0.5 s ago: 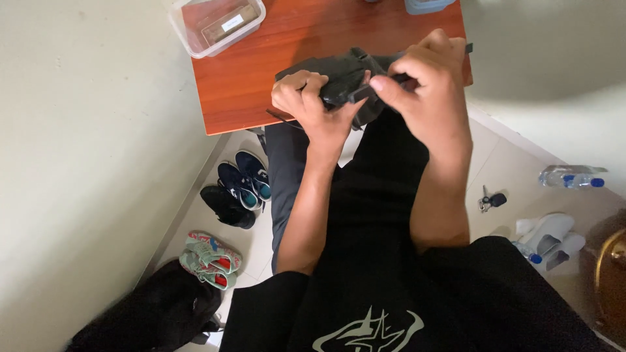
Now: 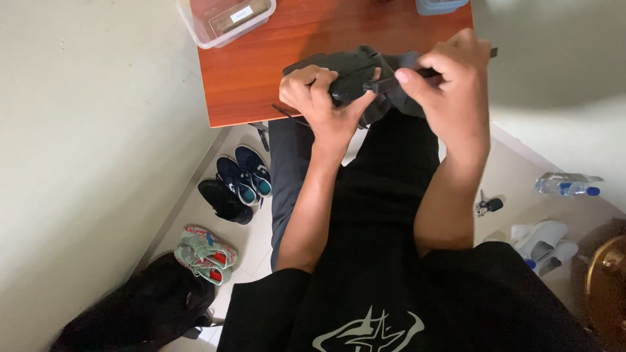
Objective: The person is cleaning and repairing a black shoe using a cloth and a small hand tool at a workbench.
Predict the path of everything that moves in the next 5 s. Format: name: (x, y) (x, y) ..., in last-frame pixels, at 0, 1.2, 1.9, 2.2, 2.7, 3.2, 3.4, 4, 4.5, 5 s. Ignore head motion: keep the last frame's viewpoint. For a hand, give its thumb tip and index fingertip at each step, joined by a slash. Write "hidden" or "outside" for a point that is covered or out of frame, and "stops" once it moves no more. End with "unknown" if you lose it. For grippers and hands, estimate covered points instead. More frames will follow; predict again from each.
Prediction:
thin black hand tool: (428, 71) (424, 77) (429, 72) (420, 76) (420, 71) (409, 77) (422, 70) (415, 76) (404, 77) (391, 81)
left hand: (377, 80)/(333, 76) (385, 77)/(342, 75) (380, 77)/(334, 77) (364, 84)/(334, 75) (381, 76)/(332, 73) (379, 74)/(334, 70) (375, 73)/(329, 71) (379, 79)/(339, 73) (381, 95)/(334, 75) (368, 102)/(326, 85)
right hand: (394, 68)/(421, 82) (392, 77)/(415, 89) (399, 70)/(421, 87) (386, 77)/(407, 86) (392, 66)/(411, 82) (384, 74)/(401, 83) (397, 66)/(417, 84) (385, 75)/(407, 84) (379, 73)/(394, 85) (372, 78)/(386, 87)

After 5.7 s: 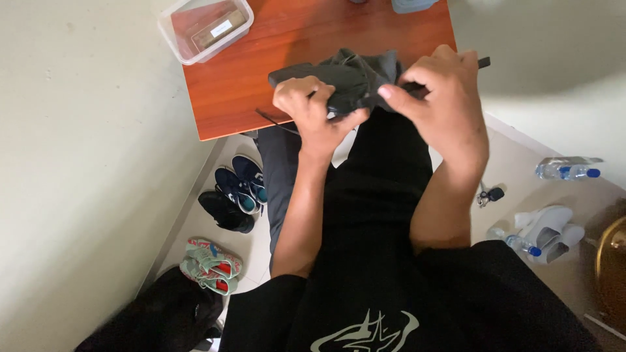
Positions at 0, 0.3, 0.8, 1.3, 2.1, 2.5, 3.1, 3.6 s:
black shoe: (337, 87) (341, 86) (337, 84) (331, 81) (326, 82) (322, 85) (309, 87) (301, 86)
thin black hand tool: (421, 85) (416, 86) (405, 86) (403, 84) (402, 78) (388, 69) (362, 79) (357, 78)
left hand: (369, 102)/(331, 91) (374, 105)/(336, 90) (371, 95)/(334, 88) (367, 91)/(321, 83) (359, 94)/(314, 83) (355, 95)/(315, 89) (331, 97)/(292, 89) (324, 96)/(283, 90)
right hand: (377, 88)/(405, 98) (371, 91)/(401, 95) (352, 90)/(388, 96) (348, 88)/(386, 92) (360, 78)/(388, 82) (367, 63)/(388, 77) (346, 83)/(355, 88) (342, 79)/(347, 86)

